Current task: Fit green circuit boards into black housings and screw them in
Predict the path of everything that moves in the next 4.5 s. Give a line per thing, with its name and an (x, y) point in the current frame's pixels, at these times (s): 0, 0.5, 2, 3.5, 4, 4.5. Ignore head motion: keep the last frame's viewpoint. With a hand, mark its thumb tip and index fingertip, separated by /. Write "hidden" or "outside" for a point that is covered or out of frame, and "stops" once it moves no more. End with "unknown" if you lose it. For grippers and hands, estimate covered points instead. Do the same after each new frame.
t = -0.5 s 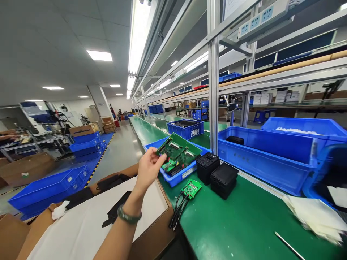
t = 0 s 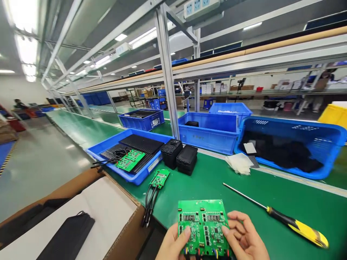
green circuit board with cables: (215, 227) (214, 229) (212, 228) hidden (209, 209) (213, 231)
green circuit board with cables: (190, 227) (191, 234) (192, 229) hidden (193, 209) (198, 230)
left hand: (191, 227)/(193, 225) (192, 237)/(193, 239) (202, 230)/(203, 241) unknown
right hand: (223, 227)/(224, 220) (221, 221)/(221, 228) (209, 226)/(209, 233) unknown

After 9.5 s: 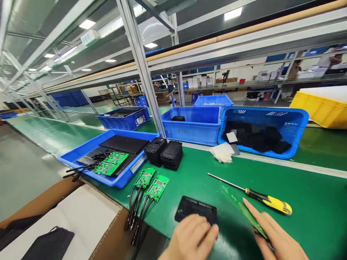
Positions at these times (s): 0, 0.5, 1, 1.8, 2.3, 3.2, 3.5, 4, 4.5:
green circuit board with cables: (244, 211) (213, 230) (212, 225) (209, 226) (208, 228) (209, 225) stops
black plastic housing: (196, 211) (210, 228) (212, 227) (209, 231) (209, 229) (209, 228) (209, 227) stops
left hand: (212, 233)/(222, 233) (216, 251)/(224, 222) (210, 238)/(218, 213) outside/(215, 224) (211, 256)/(215, 223) (214, 258)/(216, 223) (217, 257)/(216, 222) (214, 256)/(219, 229) (214, 253)/(218, 231)
right hand: (253, 233)/(243, 203) (246, 242)/(229, 225) (240, 243)/(228, 235) (236, 238)/(227, 236) (227, 237)/(233, 248) (229, 224)/(226, 229) (225, 219)/(230, 233) (226, 229)/(224, 237) (227, 229)/(224, 237)

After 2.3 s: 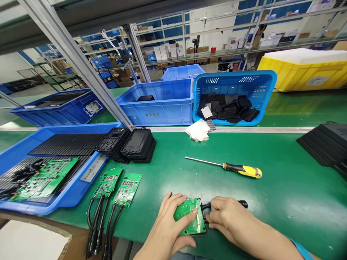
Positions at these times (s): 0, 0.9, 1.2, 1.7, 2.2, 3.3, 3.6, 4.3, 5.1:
yellow and black screwdriver: (229, 167) (229, 167) (229, 167) (229, 167) (229, 167) (229, 167) (229, 167) (229, 166) (202, 195)
left hand: (195, 243)/(196, 210) (198, 244)/(197, 211) (200, 245)/(197, 210) (197, 242)/(200, 217) (197, 241)/(199, 219) (194, 247)/(195, 223) outside/(194, 218) (202, 232)/(202, 223) (200, 240)/(203, 225)
right hand: (208, 218)/(215, 228) (210, 211)/(207, 214) (205, 205)/(211, 215) (207, 217)/(205, 224) (208, 217)/(206, 223) (195, 242)/(192, 213) (191, 233)/(194, 220) (223, 170)/(227, 161) (177, 196)/(178, 196)

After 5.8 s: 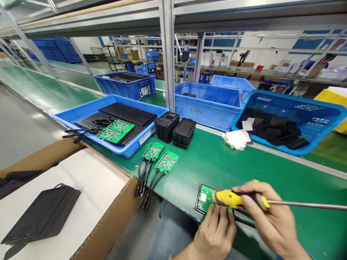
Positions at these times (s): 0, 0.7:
yellow and black screwdriver: (263, 201) (281, 213)
left hand: (230, 225)/(233, 213) (235, 252)/(227, 196)
right hand: (242, 195)/(239, 193) (256, 203)/(253, 199)

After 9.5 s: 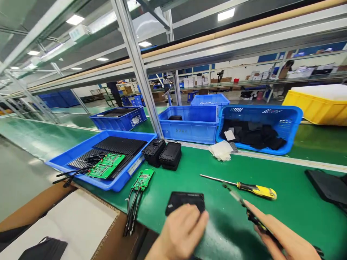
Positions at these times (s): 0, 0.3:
green circuit board with cables: (241, 202) (218, 223)
black plastic housing: (186, 204) (207, 235)
left hand: (200, 219)/(205, 212) outside/(225, 240)
right hand: (256, 230)/(243, 205) (244, 228)/(231, 203)

